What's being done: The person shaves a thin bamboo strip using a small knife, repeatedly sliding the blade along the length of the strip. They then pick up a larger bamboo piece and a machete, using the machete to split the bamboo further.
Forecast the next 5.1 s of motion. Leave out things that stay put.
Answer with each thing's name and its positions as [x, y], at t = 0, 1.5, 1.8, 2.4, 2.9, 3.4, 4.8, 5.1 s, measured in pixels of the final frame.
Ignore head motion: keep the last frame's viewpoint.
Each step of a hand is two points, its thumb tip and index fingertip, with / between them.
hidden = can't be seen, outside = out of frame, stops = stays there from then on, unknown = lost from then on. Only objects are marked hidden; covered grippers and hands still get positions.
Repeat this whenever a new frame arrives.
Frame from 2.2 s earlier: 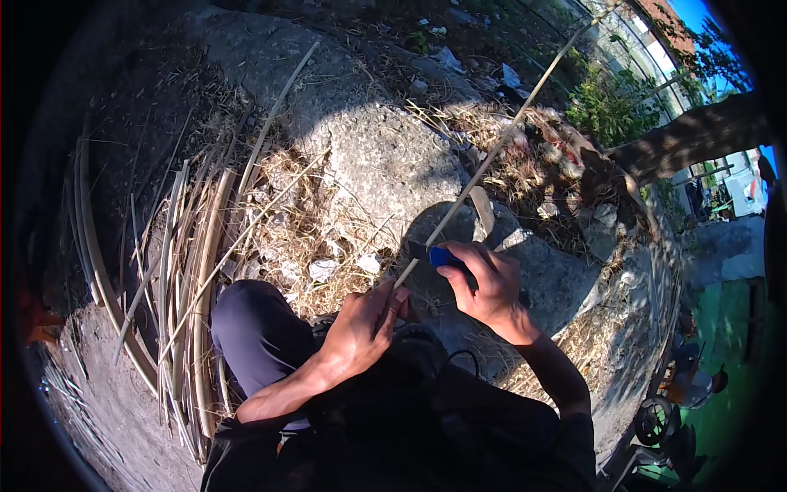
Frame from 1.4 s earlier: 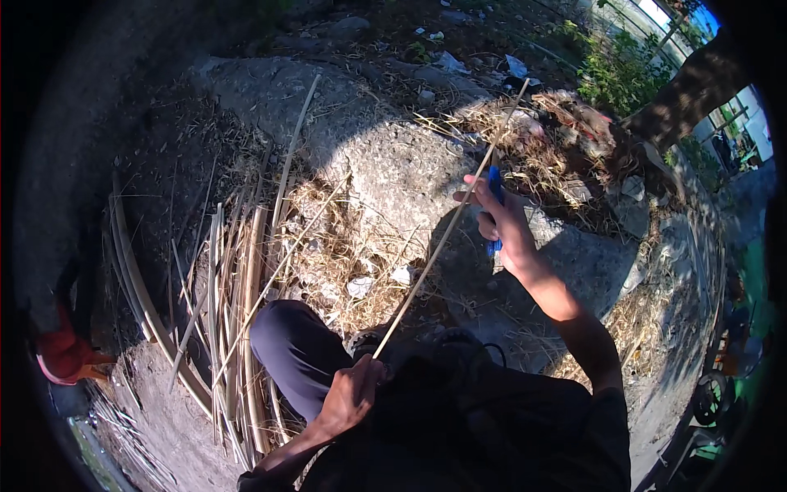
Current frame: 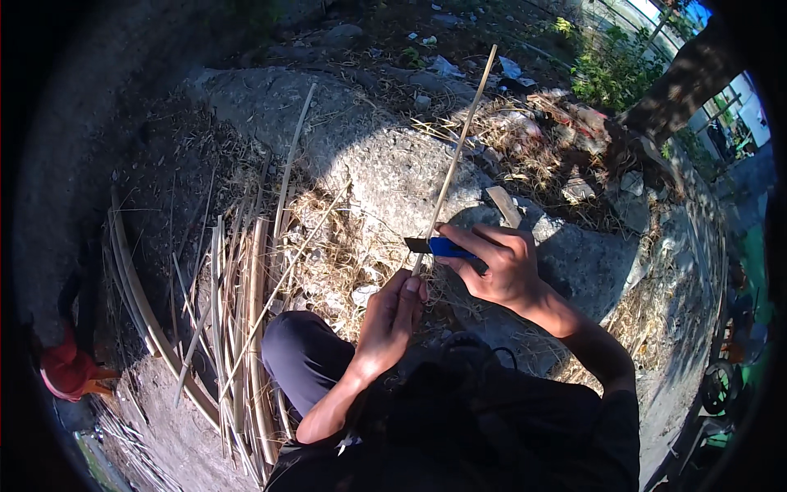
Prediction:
thin bamboo strip: [440, 203] [465, 222] [472, 223] [477, 230] [437, 230] [435, 224] [432, 273] [425, 264]
blue utility knife: [445, 247] [543, 134] [549, 137] [553, 143] [517, 162] [430, 274] [508, 193] [498, 185]
left hand: [416, 279]/[424, 298] [434, 294]/[434, 293] [429, 304]/[430, 308] [431, 318]/[432, 315] [400, 314]/[406, 313] [401, 312]/[417, 307] [410, 337]/[410, 320] [415, 292]/[429, 295]
right hand: [450, 260]/[443, 229] [519, 119]/[513, 127] [525, 123]/[518, 133] [530, 123]/[521, 130] [517, 178]/[511, 157] [442, 286]/[444, 261] [473, 206]/[474, 197] [482, 211]/[473, 202]

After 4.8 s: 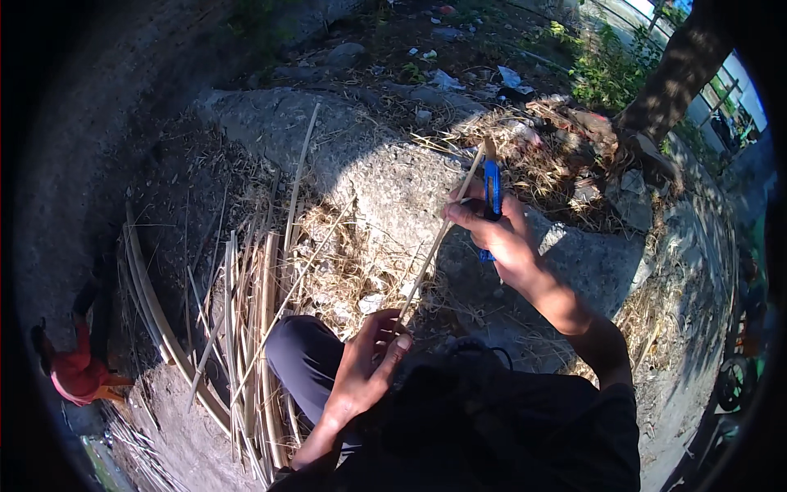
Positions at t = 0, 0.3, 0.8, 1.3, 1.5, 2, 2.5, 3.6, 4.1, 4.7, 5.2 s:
thin bamboo strip: [421, 273] [416, 266] [411, 268] [366, 300] [338, 290] [302, 249] [405, 145] [500, 153] [561, 140] [560, 165] [572, 182]
blue utility knife: [492, 197] [479, 190] [443, 246] [508, 219] [504, 265] hidden hidden [498, 286] stops
wide bamboo slat: [299, 175] [299, 175] [299, 175] [299, 175] [299, 175] [299, 175] [299, 175] [299, 175] [299, 175] [282, 179] [202, 113]
left hand: [401, 332]/[404, 318] [406, 291]/[421, 295] [401, 293]/[412, 305] [360, 314]/[365, 314] [352, 286]/[349, 285] [376, 255]/[382, 254] [431, 253]/[432, 216] [338, 233]/[330, 231] [296, 230]/[287, 222] [286, 226]/[283, 225] [202, 107]/[209, 102]
right hand: [454, 209]/[458, 202] [461, 213]/[455, 207] [441, 253]/[441, 229] [503, 226]/[507, 222] [507, 275]/[508, 263] [459, 260]/[456, 239] [482, 248]/[475, 250] [520, 272]/[515, 276] [561, 336]/[560, 335] [549, 343]/[547, 345] [536, 312]/[533, 313]

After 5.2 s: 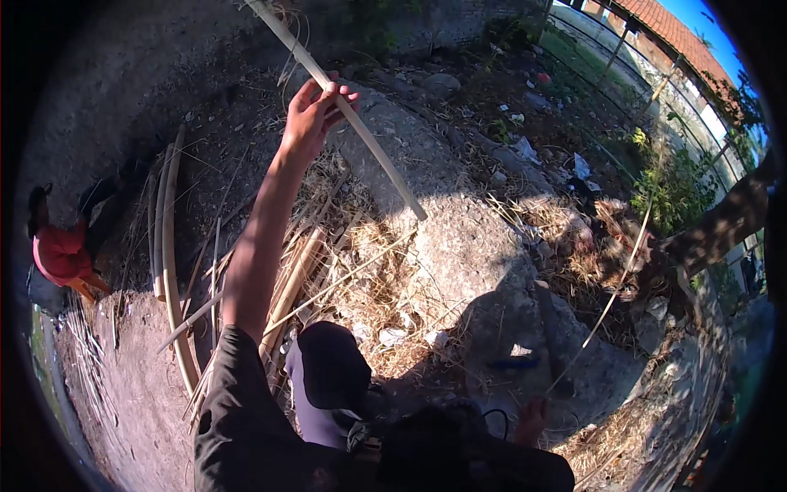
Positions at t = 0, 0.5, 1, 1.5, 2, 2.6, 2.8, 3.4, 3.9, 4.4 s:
thin bamboo strip: [615, 295] [655, 237] [689, 284] [669, 273] [661, 263] [657, 280] [662, 292] [661, 298] [669, 297] [670, 308]
wide bamboo slat: [330, 89] [438, 200] [461, 281] [465, 244] [446, 270] [443, 262] [444, 263] [443, 265] [447, 265] [449, 261]
left hand: [332, 82]/[338, 81] [461, 225]/[457, 222] [461, 290]/[460, 291] [486, 280]/[486, 277] [468, 275]/[463, 276] [462, 269]/[458, 270] [459, 270]/[455, 270] [456, 271]/[452, 272] [461, 271]/[454, 274] [463, 269]/[457, 273]
right hand: [539, 397]/[536, 398] [553, 322]/[549, 317] [572, 339]/[572, 334] [575, 349]/[575, 343] [551, 324]/[550, 321] [542, 333]/[542, 331] stops

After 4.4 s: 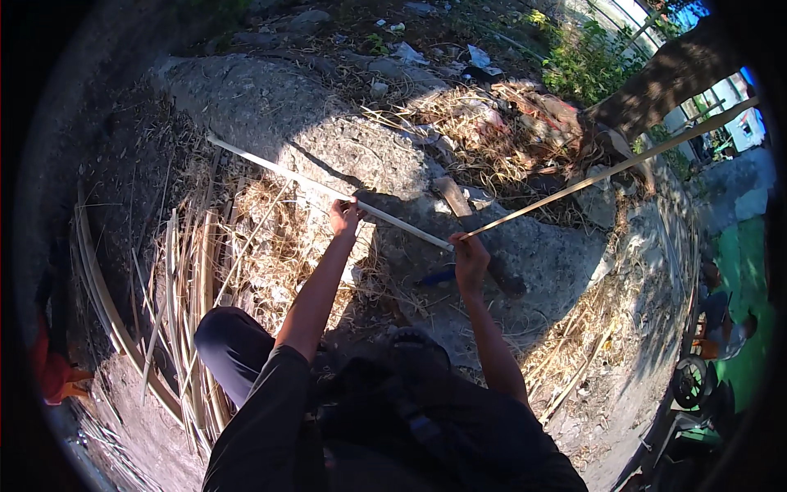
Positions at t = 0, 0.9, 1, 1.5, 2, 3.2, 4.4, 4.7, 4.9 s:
thin bamboo strip: [605, 173] [609, 181] [610, 182] [608, 191] [586, 153] [602, 175] stops
wide bamboo slat: [332, 193] [334, 198] [336, 198] [333, 212] stops
left hand: [354, 195]/[350, 201] [374, 219]/[370, 203] [390, 226]/[391, 212] [395, 230]/[401, 225] [398, 232]/[414, 225] stops
right hand: [458, 239]/[457, 237] [458, 242]/[458, 240] [460, 242]/[459, 240] [454, 236]/[454, 234] [447, 229]/[444, 227] stops

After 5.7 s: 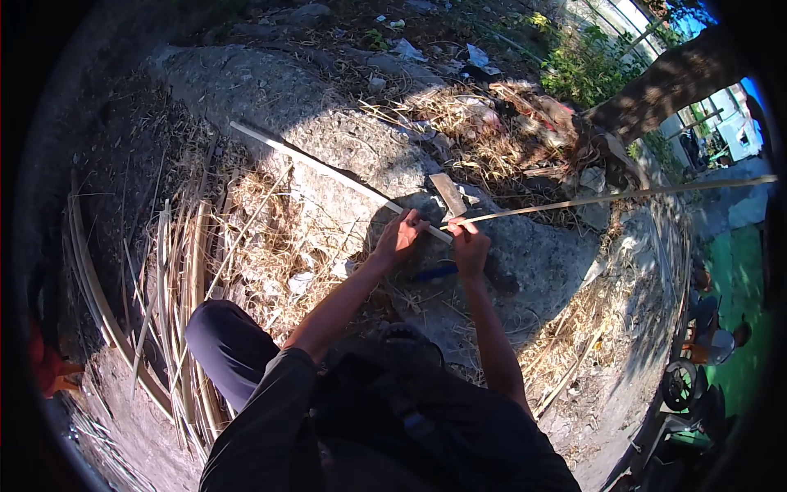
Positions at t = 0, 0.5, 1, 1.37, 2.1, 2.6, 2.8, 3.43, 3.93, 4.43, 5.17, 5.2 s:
thin bamboo strip: [615, 196] [610, 185] [607, 176] [606, 172] [628, 144] outside outside outside outside outside [547, 4] [546, 4]
wide bamboo slat: [344, 181] [341, 181] [341, 182] [344, 183] [333, 188] [293, 131] [258, 113] [208, 103] [231, 107] [226, 83] [235, 84] [235, 85]
left hand: [421, 235]/[428, 225] [423, 232]/[428, 224] [428, 235]/[430, 244] [434, 231]/[436, 234] [417, 226]/[415, 226] [376, 205]/[375, 206] [351, 196]/[348, 196] [324, 167]/[322, 167] [333, 171]/[329, 176] [341, 173]/[335, 173] stops
right hand: [455, 225]/[453, 223] [451, 228]/[449, 226] [450, 228]/[449, 224] [453, 227]/[451, 224] [440, 221]/[437, 219] [393, 182]/[393, 180] [370, 168]/[367, 168] [355, 126]/[356, 126] [361, 138]/[361, 137] [367, 139]/[366, 142] [372, 138]/[371, 137] [373, 138]/[371, 136]

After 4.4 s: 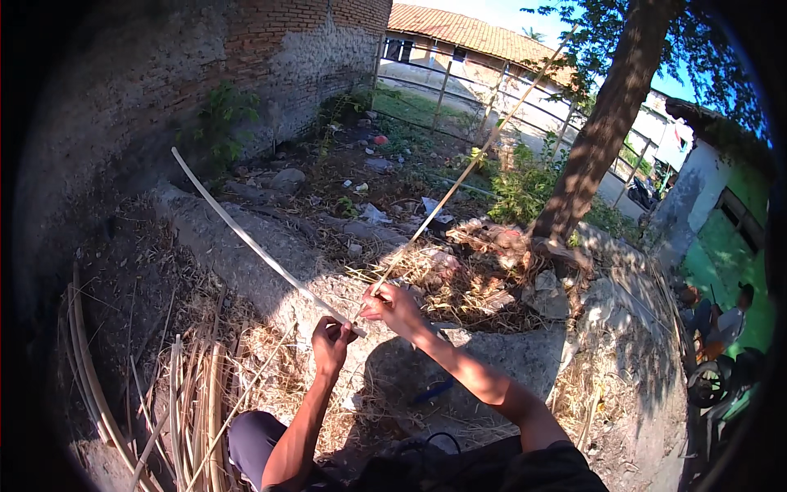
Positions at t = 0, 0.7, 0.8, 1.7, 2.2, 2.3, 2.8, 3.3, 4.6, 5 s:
thin bamboo strip: [473, 162] [461, 189] [460, 189] [457, 215] [444, 214] [440, 222] [439, 230] [355, 267] [363, 330] [363, 330]
wide bamboo slat: [258, 250] [266, 253] [265, 253] [280, 242] [263, 244] [262, 254] [308, 260] [305, 233] [367, 332] [382, 352]
machete: [435, 339] [435, 339] [435, 339] [435, 339] [435, 339] [435, 339] [435, 339] [435, 339] [446, 349] [418, 345]
left hand: [349, 323]/[343, 323] [349, 322]/[345, 323] [349, 322]/[345, 323] [347, 310]/[346, 304] [349, 314]/[357, 301] [339, 309]/[356, 303] [346, 315]/[364, 309] [359, 323]/[366, 325] [341, 376]/[332, 380] [367, 413]/[368, 416]
right hand: [367, 297]/[366, 299] [370, 296]/[368, 295] [370, 296]/[368, 294] [394, 271]/[390, 273] [383, 288]/[377, 285] [379, 292]/[372, 289] [387, 285]/[380, 280] [424, 367]/[426, 367] [465, 383]/[476, 373] [443, 396]/[451, 395]

